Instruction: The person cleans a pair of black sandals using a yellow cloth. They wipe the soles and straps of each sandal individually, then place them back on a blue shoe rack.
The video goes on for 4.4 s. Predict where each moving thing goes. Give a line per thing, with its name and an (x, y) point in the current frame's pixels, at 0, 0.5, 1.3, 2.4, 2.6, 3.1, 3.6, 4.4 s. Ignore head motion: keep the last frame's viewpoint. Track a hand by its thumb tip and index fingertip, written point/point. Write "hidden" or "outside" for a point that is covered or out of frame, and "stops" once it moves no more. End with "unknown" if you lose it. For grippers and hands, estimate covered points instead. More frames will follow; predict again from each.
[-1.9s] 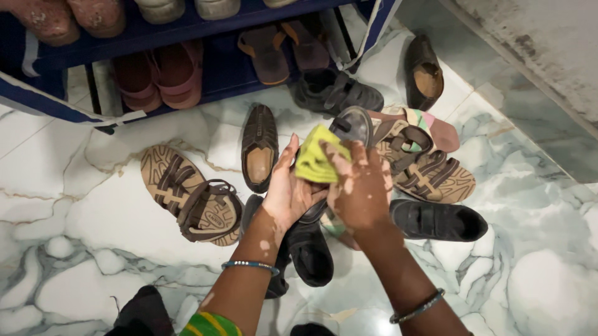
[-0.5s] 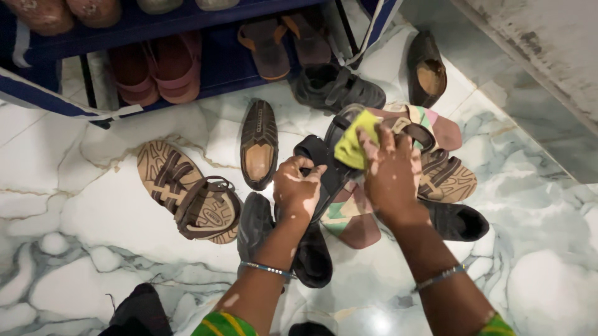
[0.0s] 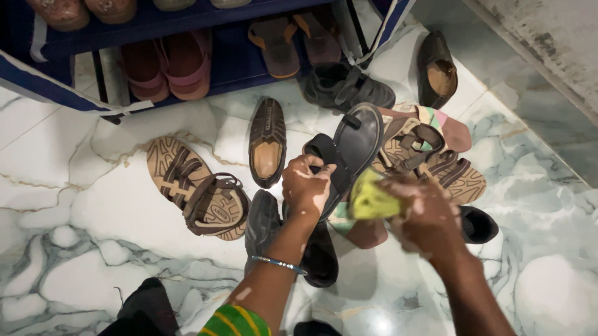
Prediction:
black toe-loop sandal: (343, 162) (342, 167) (344, 165) (337, 175) (343, 164) (349, 157) (351, 161) (364, 175)
yellow cloth: (374, 197) (372, 141) (372, 176) (353, 156) (368, 180) (391, 175) (404, 167) (409, 141)
left hand: (334, 167)/(321, 167) (334, 169)/(321, 169) (335, 169)/(322, 168) (331, 169)/(322, 167) (338, 169)/(319, 180) (367, 166)/(331, 140) (349, 189)/(332, 137) (348, 210)/(359, 182)
right hand: (397, 212)/(380, 179) (391, 164)/(375, 128) (378, 200)/(379, 156) (372, 178)/(361, 146) (376, 191)/(369, 161) (400, 189)/(398, 156) (414, 185)/(420, 151) (427, 160)/(422, 121)

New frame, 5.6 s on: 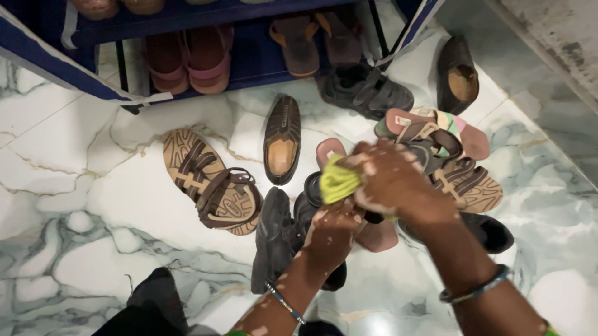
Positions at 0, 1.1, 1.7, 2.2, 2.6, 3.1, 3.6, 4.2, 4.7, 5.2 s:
black toe-loop sandal: (374, 182) (365, 184) (361, 174) (361, 170) (366, 171) (368, 172) (383, 174) (379, 171) (375, 174) (372, 178)
yellow cloth: (339, 180) (371, 174) (384, 170) (378, 184) (390, 170) (398, 201) (420, 172) (409, 172) (416, 193) (417, 194)
left hand: (350, 224)/(358, 204) (353, 215)/(360, 191) (350, 213)/(359, 185) (348, 216)/(356, 200) (354, 213)/(361, 186) (357, 218)/(363, 193) (381, 206)/(379, 153) (371, 195)/(375, 155) (367, 192)/(373, 155) (384, 161)/(362, 152)
right hand: (365, 192)/(338, 166) (389, 190)/(384, 161) (395, 176)/(386, 150) (387, 206)/(370, 159) (408, 173)/(390, 150) (420, 209)/(397, 178) (446, 183)/(417, 149) (427, 182)/(420, 154) (420, 201)/(423, 181) (429, 215)/(434, 172)

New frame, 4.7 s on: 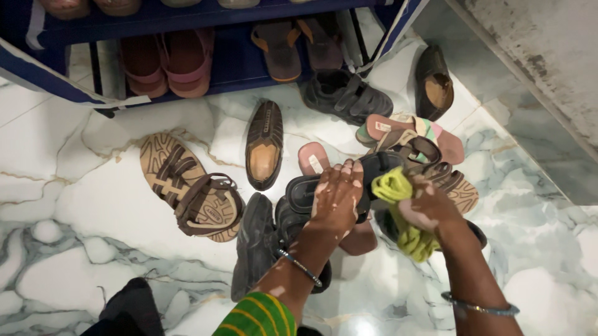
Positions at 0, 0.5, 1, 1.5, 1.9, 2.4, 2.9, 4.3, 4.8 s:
black toe-loop sandal: (360, 179) (357, 183) (350, 194) (316, 139) (231, 70) hidden hidden hidden hidden
yellow cloth: (399, 198) (400, 198) (402, 181) (410, 109) hidden hidden hidden hidden hidden
left hand: (352, 197)/(357, 160) (368, 166)/(346, 157) (360, 172)/(350, 156) (340, 96)/(323, 69) outside unknown
right hand: (403, 205)/(406, 185) (412, 219)/(416, 177) (428, 198)/(405, 153) (424, 157)/(432, 41) unknown

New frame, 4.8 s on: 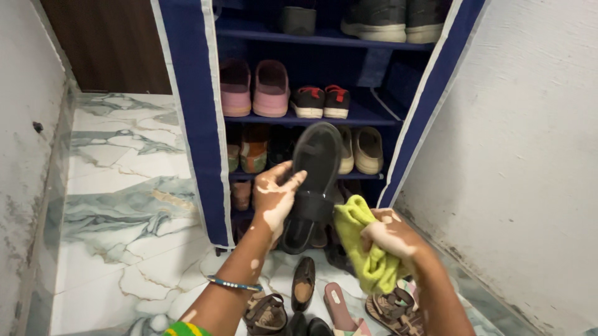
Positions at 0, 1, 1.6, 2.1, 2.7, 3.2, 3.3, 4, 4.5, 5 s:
black toe-loop sandal: (312, 189) (307, 195) (304, 186) (295, 184) (301, 185) (313, 204) (310, 201) (300, 190) (302, 191) (306, 197)
yellow cloth: (363, 243) (320, 221) (315, 252) (338, 227) (313, 228) (329, 231) (329, 234) (323, 240) (326, 232) (334, 242)
left hand: (303, 174)/(301, 165) (302, 183)/(283, 175) (293, 176)/(282, 170) (285, 173)/(268, 165) (292, 181)/(274, 173) (307, 189)/(300, 178) (303, 183)/(295, 173) (288, 173)/(286, 172) (293, 176)/(290, 172) (297, 184)/(294, 182)
right hand: (365, 239)/(363, 219) (327, 233)/(328, 202) (320, 243)/(312, 230) (355, 239)/(350, 215) (328, 240)/(319, 206) (339, 238)/(333, 210) (340, 239)/(337, 210) (340, 247)/(328, 220) (339, 239)/(332, 210) (341, 235)/(342, 214)

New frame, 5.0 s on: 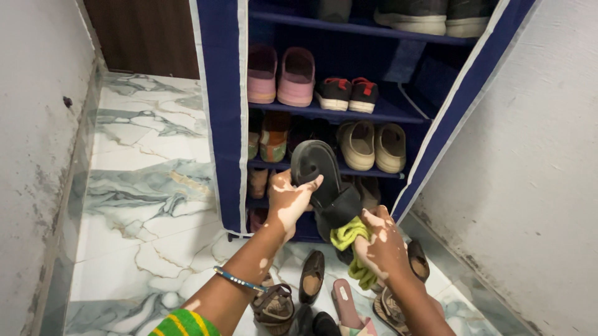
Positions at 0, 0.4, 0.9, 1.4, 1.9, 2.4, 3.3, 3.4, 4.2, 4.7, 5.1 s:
black toe-loop sandal: (329, 193) (323, 187) (314, 181) (319, 184) (319, 188) (330, 212) (330, 195) (337, 195) (352, 223) (340, 196) (328, 196)
yellow cloth: (352, 241) (360, 246) (348, 255) (346, 246) (388, 227) (371, 246) (332, 238) (340, 236) (416, 218) (340, 260) (365, 233)
left hand: (321, 179)/(317, 177) (313, 171)/(308, 166) (303, 166)/(301, 162) (311, 170)/(307, 167) (306, 170)/(302, 171) (318, 184)/(317, 186) (318, 189)/(327, 205) (321, 197)/(333, 214) (321, 215)/(332, 219) (320, 191)/(324, 195) (314, 188)/(313, 188)
right hand: (360, 235)/(363, 213) (363, 237)/(356, 217) (347, 246)/(338, 225) (353, 245)/(350, 220) (393, 226)/(395, 205) (352, 241)/(352, 224) (339, 254)/(328, 227) (333, 248)/(332, 225) (417, 220)/(416, 204) (345, 243)/(341, 233) (368, 225)/(365, 222)

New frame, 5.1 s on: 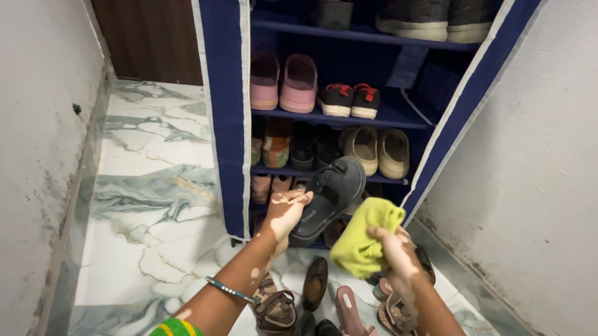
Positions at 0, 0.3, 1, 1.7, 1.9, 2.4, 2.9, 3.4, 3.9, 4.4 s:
black toe-loop sandal: (327, 200) (343, 213) (335, 213) (323, 244) (326, 248) (331, 239) (329, 241) (330, 238) (326, 238) (302, 197)
yellow cloth: (365, 237) (362, 245) (361, 242) (356, 209) (364, 214) (392, 208) (408, 223) (366, 208) (343, 216) (329, 238)
left hand: (312, 192)/(312, 192) (332, 200)/(336, 205) (330, 191)/(348, 207) (337, 220)/(325, 211) (344, 231)/(327, 219) (346, 247)/(324, 216) (345, 240)/(319, 223) (326, 203)/(335, 211) (324, 193)/(328, 211) (283, 166)/(297, 170)
right hand: (367, 229)/(365, 225) (354, 227)/(352, 224) (366, 236)/(359, 220) (376, 224)/(365, 197) (381, 238)/(358, 198) (408, 227)/(403, 196) (418, 233)/(424, 206) (374, 233)/(374, 189) (357, 246)/(346, 195) (348, 260)/(323, 223)

